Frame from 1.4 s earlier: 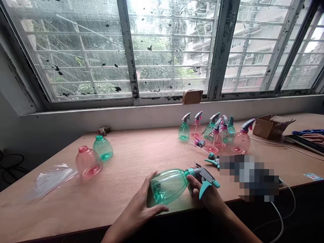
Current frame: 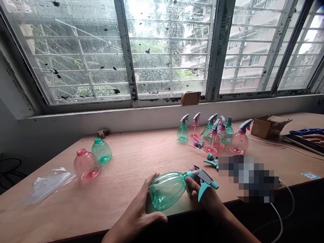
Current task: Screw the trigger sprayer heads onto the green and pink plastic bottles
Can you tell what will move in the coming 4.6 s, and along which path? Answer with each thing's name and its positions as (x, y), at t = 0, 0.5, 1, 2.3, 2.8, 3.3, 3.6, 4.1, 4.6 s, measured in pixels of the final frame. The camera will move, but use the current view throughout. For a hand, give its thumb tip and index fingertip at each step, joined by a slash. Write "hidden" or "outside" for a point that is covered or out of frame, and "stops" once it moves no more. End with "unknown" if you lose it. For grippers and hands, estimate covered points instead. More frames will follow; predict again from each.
left hand: (166, 216)/(157, 174) (166, 216)/(156, 174) (162, 203)/(157, 173) (164, 211)/(157, 174) (161, 200)/(157, 175) (157, 195)/(157, 174) (164, 208)/(157, 173) (162, 201)/(157, 174) (157, 195)/(156, 174)

